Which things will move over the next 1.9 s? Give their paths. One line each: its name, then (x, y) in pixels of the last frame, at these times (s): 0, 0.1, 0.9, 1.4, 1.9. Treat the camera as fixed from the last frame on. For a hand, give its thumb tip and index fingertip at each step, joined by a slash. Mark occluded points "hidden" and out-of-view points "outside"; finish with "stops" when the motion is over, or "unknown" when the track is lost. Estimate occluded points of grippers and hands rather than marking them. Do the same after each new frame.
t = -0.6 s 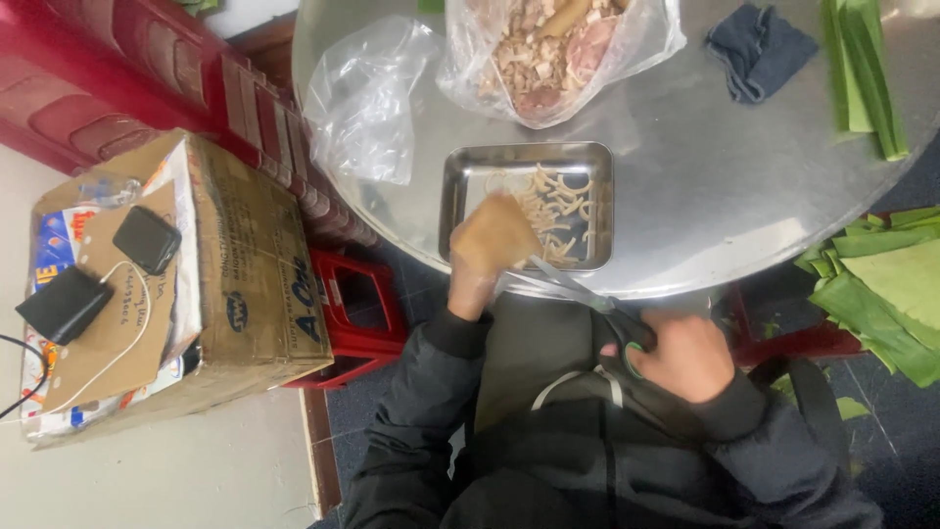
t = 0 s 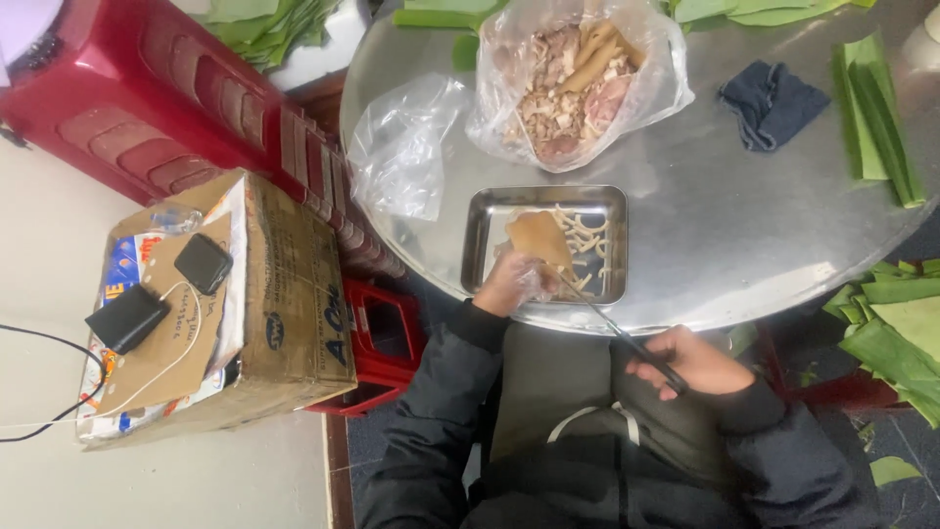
black-handled scissors: (617, 331) (616, 331) (641, 323) (607, 322) (595, 333)
tan sheet of pork skin: (539, 238) (542, 239) (561, 227) (575, 264) (570, 266)
left hand: (551, 261)/(558, 239) (552, 250)/(552, 235) (540, 259)/(540, 220) (560, 279)/(537, 214) (548, 256)/(537, 255)
right hand: (629, 374)/(639, 384) (633, 375)/(637, 382) (634, 368)/(651, 377) (599, 357)/(606, 367) (592, 367)/(585, 367)

